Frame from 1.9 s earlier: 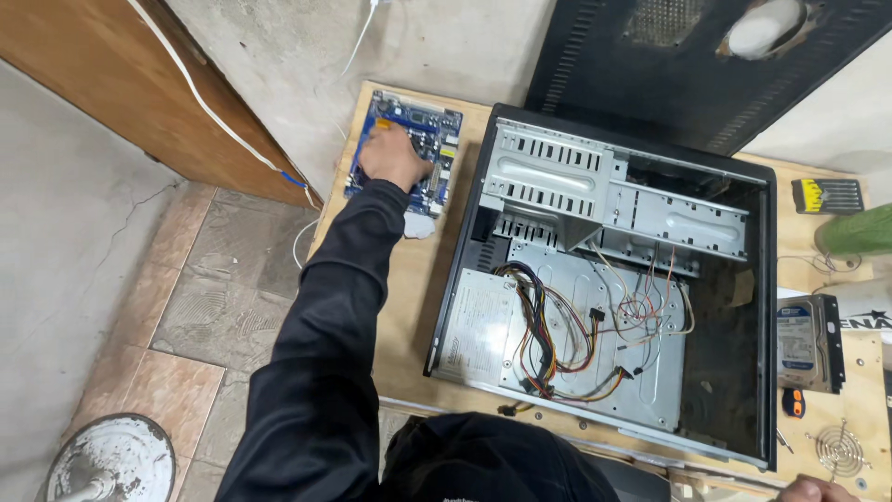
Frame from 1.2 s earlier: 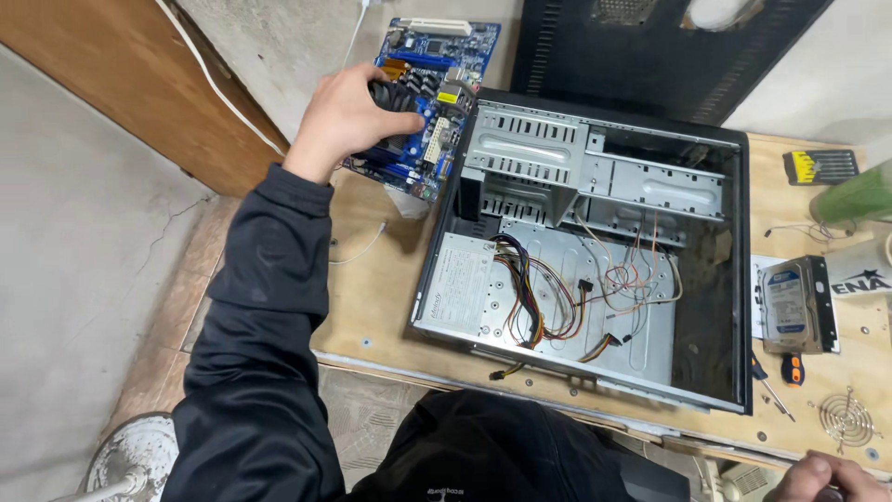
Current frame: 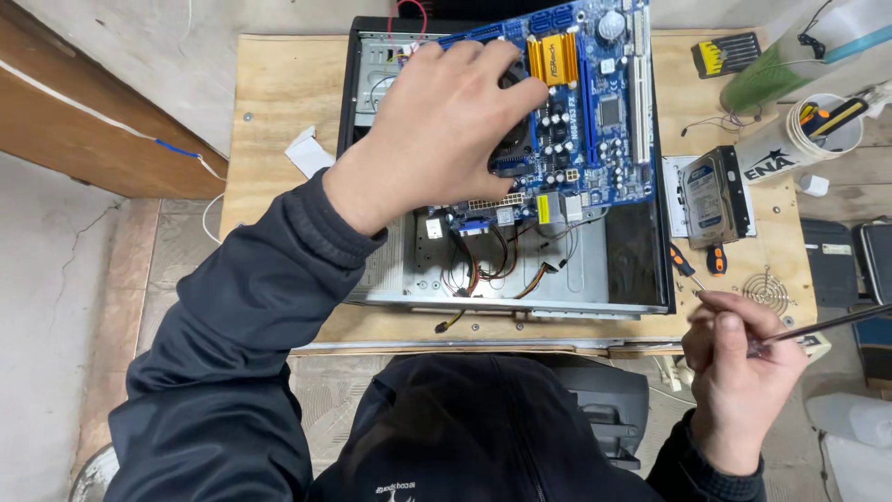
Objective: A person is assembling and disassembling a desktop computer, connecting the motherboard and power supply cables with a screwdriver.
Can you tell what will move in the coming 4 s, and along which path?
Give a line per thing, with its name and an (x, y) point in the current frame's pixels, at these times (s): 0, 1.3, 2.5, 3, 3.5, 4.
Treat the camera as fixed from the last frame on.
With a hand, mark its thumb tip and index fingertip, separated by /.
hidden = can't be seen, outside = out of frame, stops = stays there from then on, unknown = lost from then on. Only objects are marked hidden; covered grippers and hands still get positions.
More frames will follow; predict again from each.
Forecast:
blue motherboard with CPU fan: (530, 119) (720, 272) (817, 339) (827, 340) (811, 330) (798, 322)
bundle of multicolored power supply cables: (471, 262) (471, 262) (509, 193) (478, 146) (433, 91) (355, 110)
long red-handled screwdriver: (794, 335) (811, 351) (799, 459) (805, 464) hidden hidden
left hand: (505, 183)/(521, 96) (633, 269)/(699, 169) (491, 192)/(492, 184) (463, 153)/(496, 155) (447, 62)/(436, 67) (356, 110)/(357, 116)
right hand: (728, 316)/(710, 299) (786, 358)/(786, 280) (878, 487)/(836, 444) (885, 490)/(807, 424) unknown

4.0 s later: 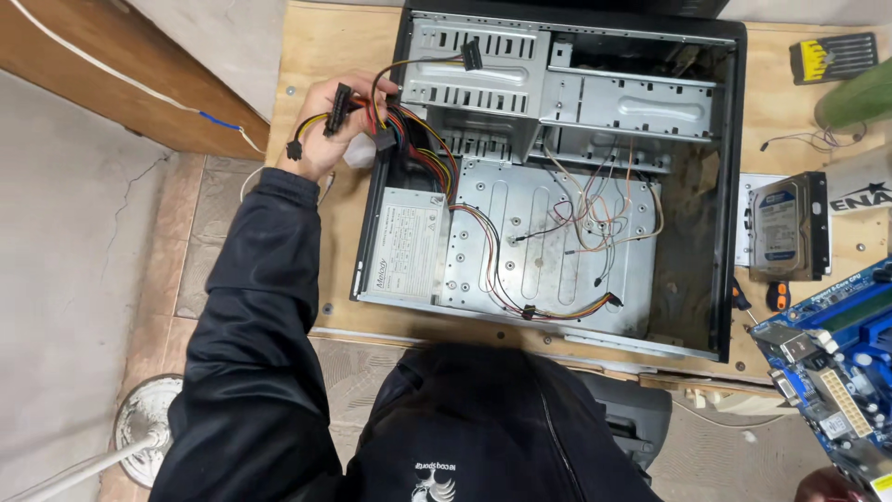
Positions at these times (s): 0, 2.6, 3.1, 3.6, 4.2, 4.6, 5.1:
blue motherboard with CPU fan: (845, 374) (774, 291) (602, 216) (549, 212) (554, 227) (557, 234) (546, 242)
bundle of multicolored power supply cables: (374, 114) (412, 143) (392, 137) (389, 139) (390, 146) (385, 153) (387, 157)
long red-handled screwdriver: hidden (824, 449) (713, 212) (634, 202) (634, 222) (639, 233) (628, 235)
left hand: (378, 110)/(381, 112) (429, 116)/(429, 93) (390, 98)/(393, 88) (390, 99)/(393, 88) (389, 98)/(393, 90) (390, 105)/(391, 94) (386, 105)/(390, 94)
right hand: outside outside/(865, 343) (643, 249)/(655, 221) (588, 244)/(592, 226) (597, 261)/(598, 243) (600, 272)/(602, 244) (593, 279)/(591, 253)

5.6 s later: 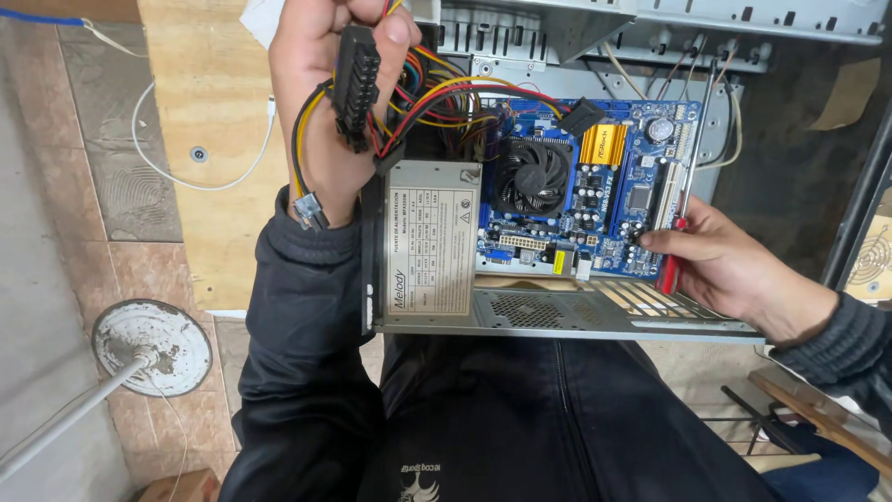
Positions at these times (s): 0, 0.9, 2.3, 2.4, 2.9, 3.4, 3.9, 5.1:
blue motherboard with CPU fan: (585, 187) (572, 186) (568, 184) (568, 186) (570, 193) (565, 188) (561, 199) (557, 203)
long red-handled screwdriver: (687, 188) (655, 191) (557, 219) (557, 222) (561, 242) (552, 243) stops
left hand: (397, 16)/(393, 13) (404, 15)/(401, 13) (393, 4)/outside (392, 5)/outside (392, 7)/(385, 8) (389, 8)/(388, 12) (388, 8)/(384, 13) (387, 3)/(381, 7)
right hand: (644, 244)/(633, 202) (629, 226)/(645, 226) (554, 228)/(543, 131) (557, 227)/(545, 133) (571, 242)/(559, 148) (555, 242)/(544, 151) (554, 252)/(541, 160) (552, 255)/(541, 162)

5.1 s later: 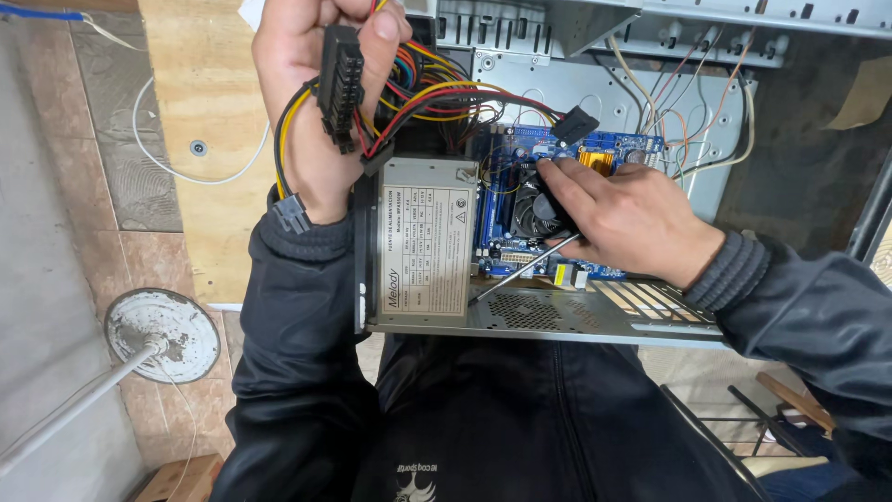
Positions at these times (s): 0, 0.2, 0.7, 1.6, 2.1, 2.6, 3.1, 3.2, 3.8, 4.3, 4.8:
blue motherboard with CPU fan: (563, 205) (563, 203) (568, 200) (609, 214) stops
bundle of multicolored power supply cables: (368, 92) (368, 90) (373, 83) (419, 92) (560, 85) (618, 151) (595, 108) (601, 108) (644, 103) (656, 120) (651, 127)
long red-handled screwdriver: (555, 248) (554, 250) (578, 244) hidden hidden outside outside outside outside stops
left hand: (388, 11)/(382, 13) (392, 13)/(385, 9) (392, 4)/outside (448, 22)/(444, 13) (556, 60)/(569, 59) (585, 133)/(624, 137) (582, 94)/(614, 96) (593, 97)/(623, 104) (628, 102)/(621, 105) (614, 117)/(604, 117) (629, 126)/(611, 129)
right hand: (557, 257)/(547, 164) (562, 257)/(548, 163) (588, 245)/(569, 146) outside outside outside/(887, 314) outside/(872, 302) outside/(870, 298) (868, 293)/(855, 284) (872, 299)/(863, 292) (872, 297)/(862, 292)

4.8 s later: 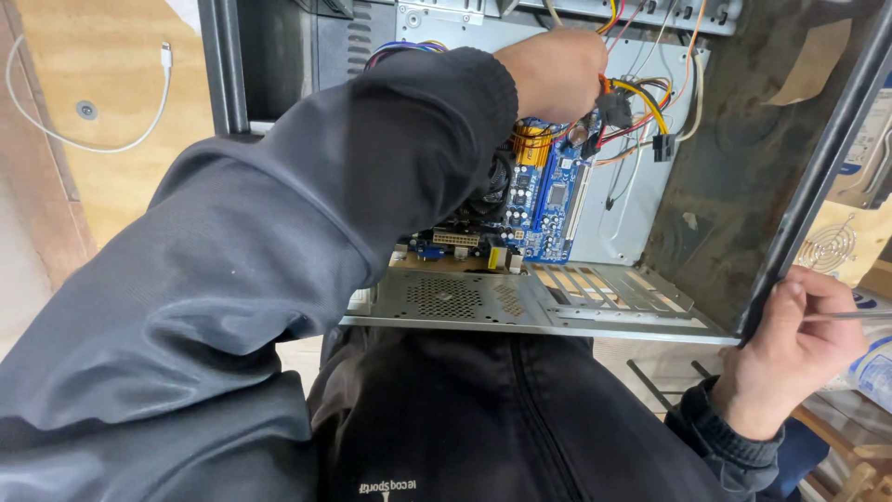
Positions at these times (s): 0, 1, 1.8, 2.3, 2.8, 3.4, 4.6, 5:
bundle of multicolored power supply cables: (602, 98) (577, 109) (580, 106) (578, 107) (579, 118) (576, 112) (561, 106) (548, 86)
long red-handled screwdriver: (833, 317) (833, 309) (831, 308) (830, 310) (830, 311) (829, 308) outside outside
left hand: (579, 96)/(562, 99) (554, 99)/(568, 78) (550, 88)/(565, 80) (545, 91)/(569, 77) (544, 97)/(568, 85) (544, 100)/(562, 85) (550, 142)/(566, 99) (571, 128)/(586, 69)
right hand: (796, 282)/(788, 276) (790, 278)/(781, 273) (790, 277)/(781, 269) (791, 280)/(781, 273) (793, 278)/(781, 272) (789, 278)/(780, 271) (862, 314)/(820, 299) (877, 362)/(852, 356)

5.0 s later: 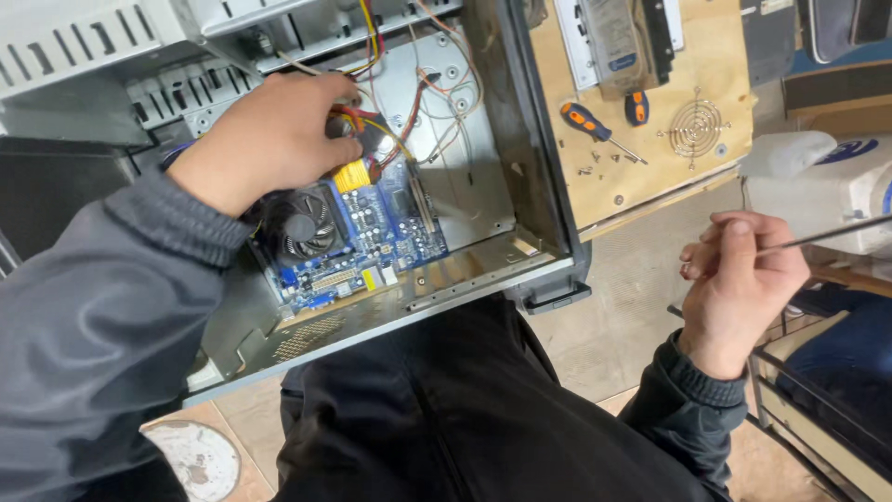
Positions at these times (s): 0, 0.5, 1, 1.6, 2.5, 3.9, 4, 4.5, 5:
bundle of multicolored power supply cables: (346, 120) (283, 130) stops
long red-handled screwdriver: (794, 244) (668, 186) (629, 165) (601, 150) (695, 215) (685, 181) (676, 171) (615, 146) (671, 174)
left hand: (356, 149)/(352, 96) (425, 293)/(422, 279) (506, 391)/(501, 380) (502, 373)/(499, 373) (502, 367)/(508, 373) (521, 360)/(520, 356) (538, 329)/(530, 332) (589, 204)/(580, 216) (592, 168)/(591, 171)
right hand: (740, 219)/(717, 223) (638, 204)/(635, 197) (610, 183)/(609, 176) (603, 172)/(595, 177) (633, 249)/(624, 247) (642, 192)/(639, 186) (631, 185)/(633, 178) (600, 172)/(604, 163) (611, 192)/(613, 189)

